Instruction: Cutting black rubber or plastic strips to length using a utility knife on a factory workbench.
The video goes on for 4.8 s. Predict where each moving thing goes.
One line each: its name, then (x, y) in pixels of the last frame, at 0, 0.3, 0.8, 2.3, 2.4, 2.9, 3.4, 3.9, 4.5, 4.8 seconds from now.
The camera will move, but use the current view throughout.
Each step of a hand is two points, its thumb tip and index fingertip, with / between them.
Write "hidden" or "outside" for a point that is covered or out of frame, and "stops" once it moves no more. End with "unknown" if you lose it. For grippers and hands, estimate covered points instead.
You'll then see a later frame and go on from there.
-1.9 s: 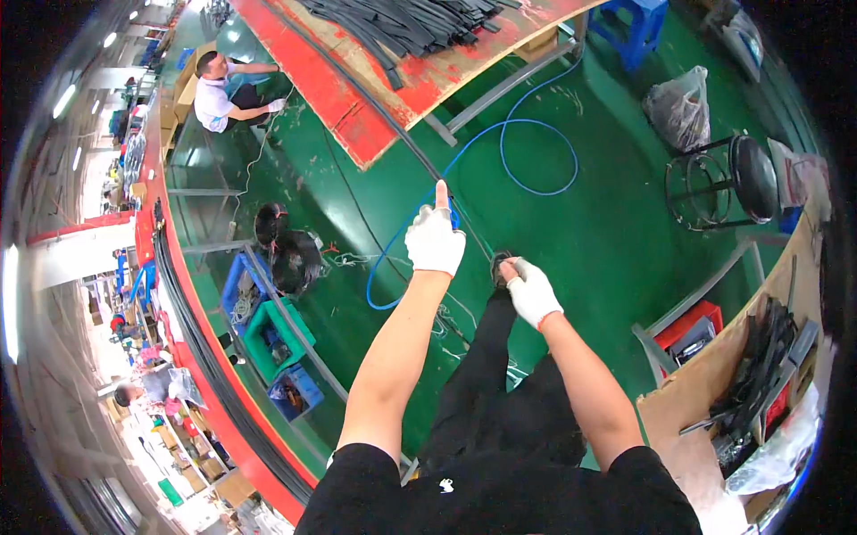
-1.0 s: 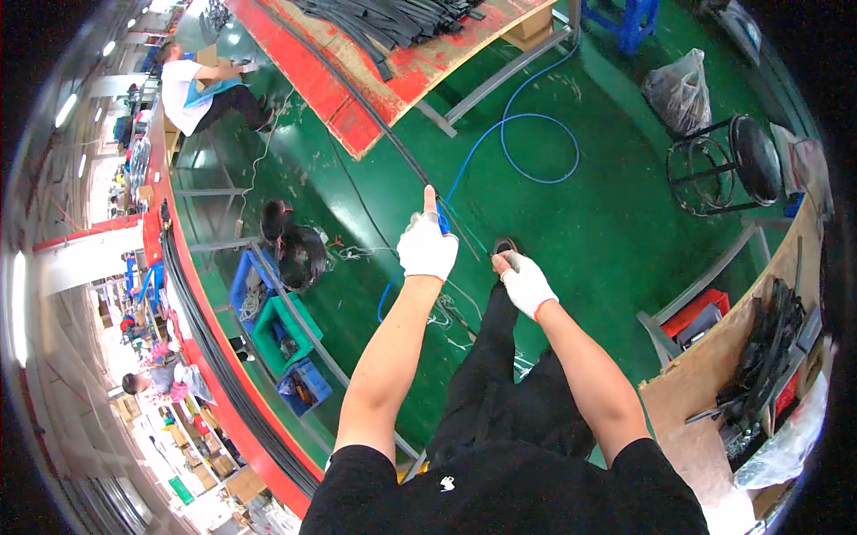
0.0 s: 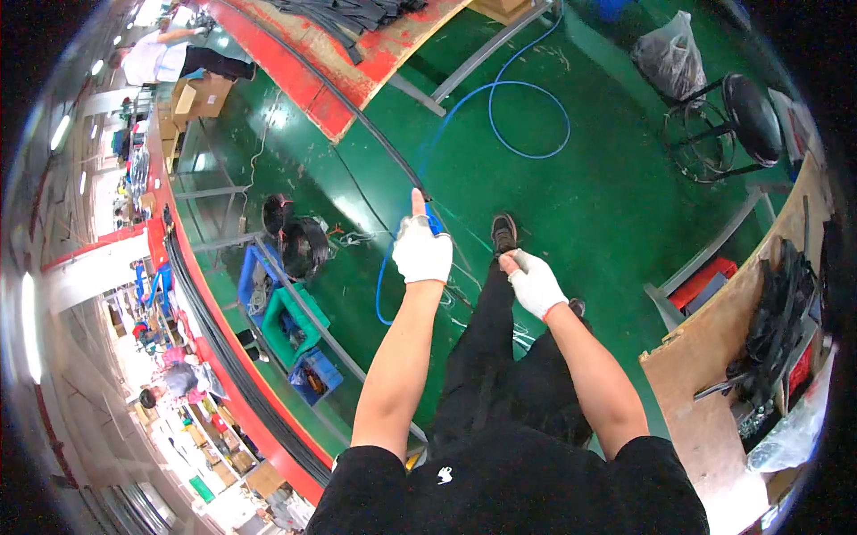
blue air blow gun with hose: (434, 222) (444, 221) (443, 219) (442, 216) (440, 220) (436, 219) (438, 211) (440, 212) (445, 206) (444, 199)
long black sleeved cable with metal tip: (351, 106) (350, 109) (306, 74) (357, 107) (360, 113) (366, 116) stops
green and white pull string: (475, 238) (479, 233) (456, 219) (462, 199) (463, 183) (455, 192) (461, 191) (454, 192) (465, 190) (462, 188)
left hand: (437, 235)/(411, 190) (441, 230)/(425, 187) (444, 229)/(419, 187) (447, 230)/(428, 184) (447, 234)/(427, 189) (441, 227)/(423, 187) (456, 212)/(433, 184) (454, 222)/(431, 184) (455, 223)/(440, 177) (457, 216)/(441, 170)
right hand: (505, 259)/(504, 264) (513, 263)/(513, 265) (466, 233)/(470, 237) (477, 219)/(474, 224) (475, 192)/(471, 197) (445, 203)/(442, 197) (455, 203)/(457, 192) (450, 206)/(451, 198) (464, 212)/(469, 209) (462, 206)/(467, 208)

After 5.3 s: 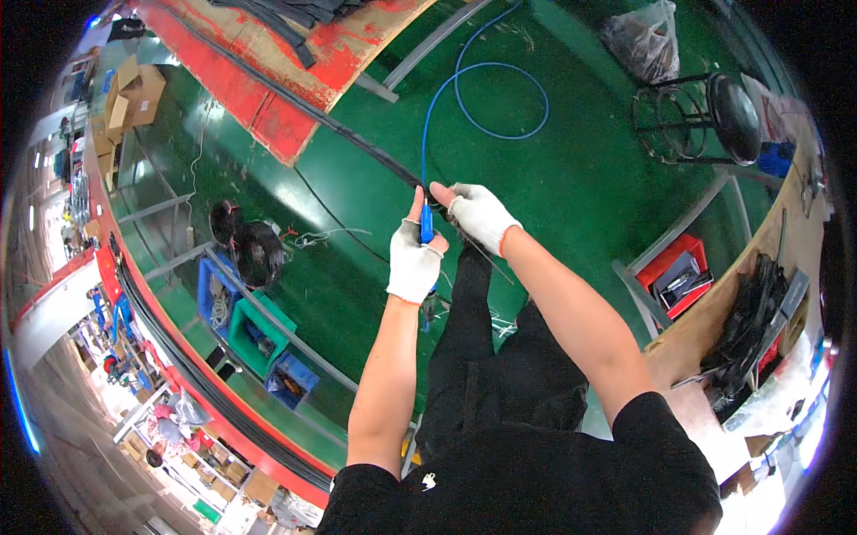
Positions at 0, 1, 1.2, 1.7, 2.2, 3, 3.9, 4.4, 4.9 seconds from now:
blue air blow gun with hose: (426, 222) (434, 218) (431, 219) (438, 217) (440, 216) (440, 216) (460, 259) (539, 239) (518, 246)
long black sleeved cable with metal tip: (328, 122) (335, 118) (330, 120) (334, 118) (334, 119) (336, 118) (271, 83) (219, 58) (268, 66)
green and white pull string: (442, 209) (544, 300) (590, 218) (448, 165) (443, 185) (465, 195) (497, 247) (561, 280) (470, 213)
left hand: (439, 242)/(420, 191) (446, 237)/(424, 185) (445, 236)/(421, 183) (445, 231)/(421, 180) (444, 229)/(421, 179) (450, 234)/(423, 179) (463, 268)/(461, 240) (543, 244)/(542, 241) (518, 245)/(526, 233)
right hand: (433, 188)/(439, 208) (545, 298)/(547, 295) (547, 255)/(546, 252) (452, 217)/(461, 199) (458, 214)/(462, 213) (482, 236)/(484, 233) (464, 214)/(467, 220) (474, 201)/(479, 210) (478, 158)/(481, 146)

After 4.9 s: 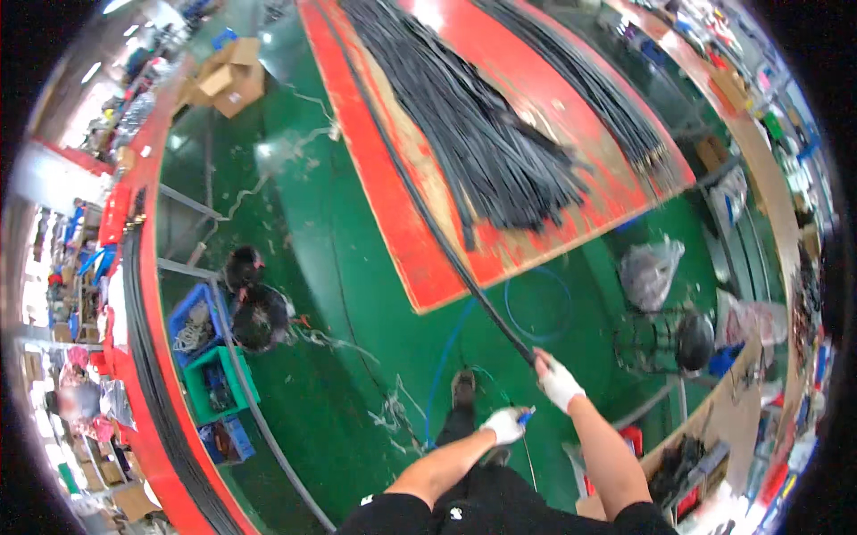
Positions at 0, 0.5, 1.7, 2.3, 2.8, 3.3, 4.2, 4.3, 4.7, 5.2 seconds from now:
blue air blow gun with hose: (524, 419) (518, 396) (534, 371) (531, 377) (506, 382) (506, 372) (525, 352) (525, 353) (530, 354) (505, 308)
long black sleeved cable with metal tip: (422, 209) (391, 152) (374, 133) (451, 183) (452, 192) (382, 134) (370, 121) (369, 123) (387, 130) (320, 107)
green and white pull string: (498, 388) (495, 366) (512, 347) (504, 349) (477, 352) (474, 338) (484, 317) (484, 316) (491, 313) (485, 283)
left hand: (525, 418)/(531, 411) (520, 403)/(525, 387) (534, 382)/(538, 367) (531, 382)/(535, 375) (505, 392)/(516, 379) (505, 381)/(515, 371) (523, 365)/(531, 351) (523, 364)/(529, 350) (529, 365)/(536, 352) (507, 316)/(511, 306)
right hand: (535, 363)/(534, 352) (530, 355)/(533, 350) (549, 338)/(550, 339) (568, 332)/(551, 347) (563, 341)/(547, 355) (545, 344)/(545, 343) (555, 350)/(550, 357) (554, 352)/(550, 358) (557, 356)/(553, 360) (589, 318)/(587, 327)

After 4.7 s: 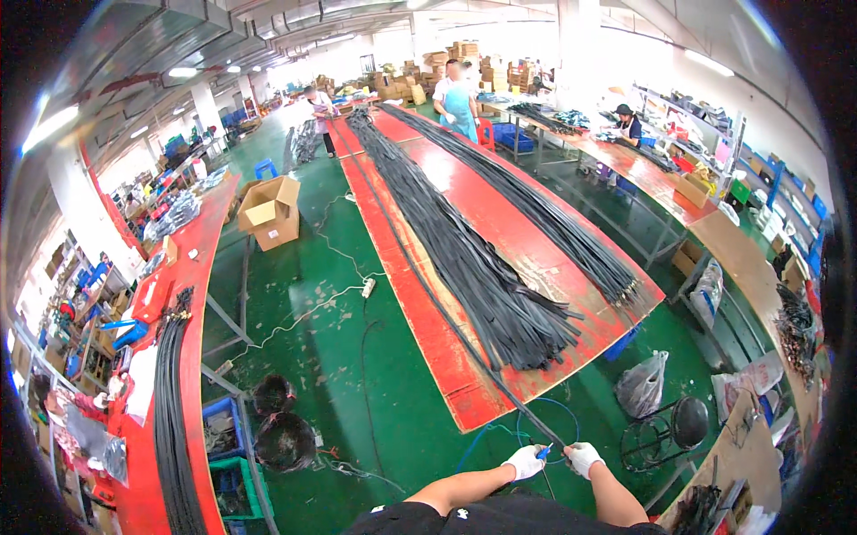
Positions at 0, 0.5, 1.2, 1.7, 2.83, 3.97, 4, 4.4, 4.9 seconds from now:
blue air blow gun with hose: (542, 453) (520, 423) (569, 376) (559, 376) (560, 377) (561, 388) (560, 389) (503, 387) (484, 357)
long black sleeved cable with metal tip: (437, 301) (414, 287) (562, 152) (562, 204) (568, 229) (561, 218) (561, 218) hidden hidden
green and white pull string: (509, 429) (504, 408) (542, 354) (533, 356) (534, 354) (557, 368) (556, 370) (560, 352) (545, 327)
left hand: (543, 461)/(547, 452) (522, 428)/(524, 422) (571, 383)/(574, 377) (561, 381)/(563, 377) (564, 382)/(566, 373) (561, 392)/(563, 389) (560, 394)/(563, 390) (510, 397)/(501, 372) (496, 360)/(482, 350)
right hand: (564, 450)/(561, 455) (580, 403)/(580, 411) (647, 211)/(646, 222) (617, 284)/(615, 289) (605, 293)/(605, 298) (555, 362)/(550, 362) (554, 363)/(550, 362) (550, 350)/(549, 351) (539, 329)/(541, 333)

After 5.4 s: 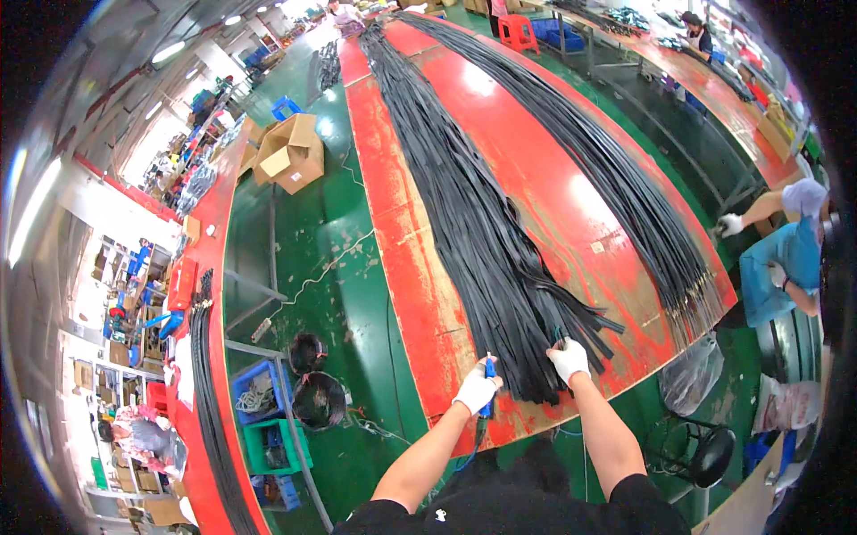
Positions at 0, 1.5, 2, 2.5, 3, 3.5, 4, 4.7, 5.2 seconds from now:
blue air blow gun with hose: (489, 372) (516, 341) (546, 361) (551, 387) (543, 378) (534, 370) (549, 378) (550, 388) (539, 381)
green and white pull string: (558, 340) (543, 363) (561, 393) (581, 387) (573, 388) (570, 384) (576, 380) (575, 350) (581, 349)
left hand: (500, 380)/(495, 359) (524, 359)/(531, 323) (547, 382)/(562, 341) (556, 406)/(569, 367) (546, 398)/(557, 360) (538, 389)/(548, 354) (550, 396)/(560, 357) (555, 405)/(565, 365) (551, 401)/(557, 358)
right hand: (548, 352)/(556, 351) (533, 376)/(536, 372) (548, 377)/(545, 371) (567, 352)/(571, 358) (565, 353)/(560, 361) (561, 350)/(555, 358) (568, 335)/(561, 355) (567, 346)/(558, 353) (573, 346)/(565, 356)

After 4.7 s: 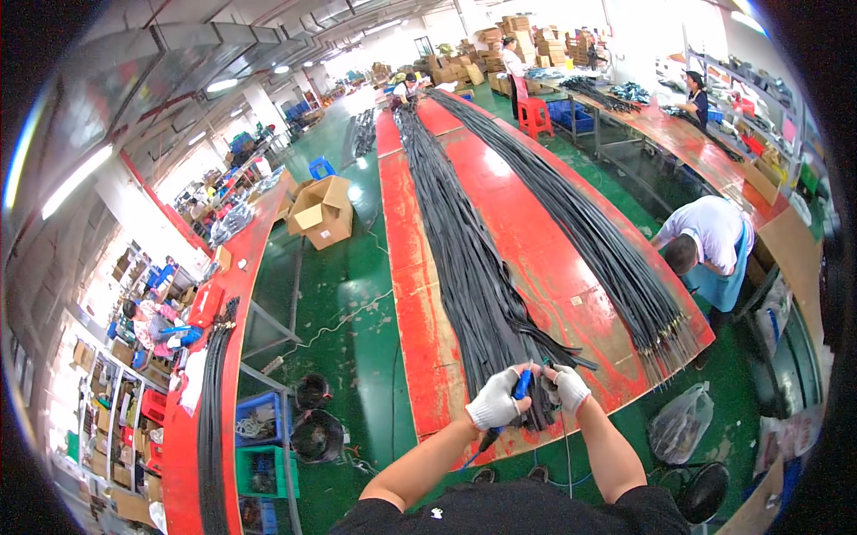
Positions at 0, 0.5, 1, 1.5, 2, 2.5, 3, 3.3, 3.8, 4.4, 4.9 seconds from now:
blue air blow gun with hose: (522, 385) (512, 375) (507, 380) (497, 349) (442, 358) (443, 359) (447, 361) (456, 369) (468, 362) (459, 389) (466, 427)
green and white pull string: (552, 372) (556, 369) (550, 368) (548, 371) (547, 374) (547, 377) (543, 396) (531, 405) (546, 405) (534, 410) (541, 414)
flat black rubber strip: hidden hidden hidden (445, 263) (423, 277) (421, 286) (416, 289) (421, 298) (425, 288) (418, 301) (446, 324)
left hand: (526, 400)/(535, 368) (521, 392)/(527, 359) (518, 395)/(521, 363) (512, 366)/(510, 330) (453, 367)/(451, 343) (453, 370)/(453, 348) (453, 372)/(457, 350) (461, 381)/(465, 360) (473, 375)/(476, 354) (464, 401)/(469, 378) (472, 436)/(473, 422)
right hand: (545, 368)/(538, 374) (549, 365)/(542, 375) (544, 369)/(539, 377) (542, 369)/(535, 378) (540, 371)/(534, 381) (540, 376)/(534, 385) (534, 393)/(529, 400) (524, 408)/(518, 415) (538, 405)/(532, 413) (528, 412)/(521, 418) (534, 416)/(534, 416)

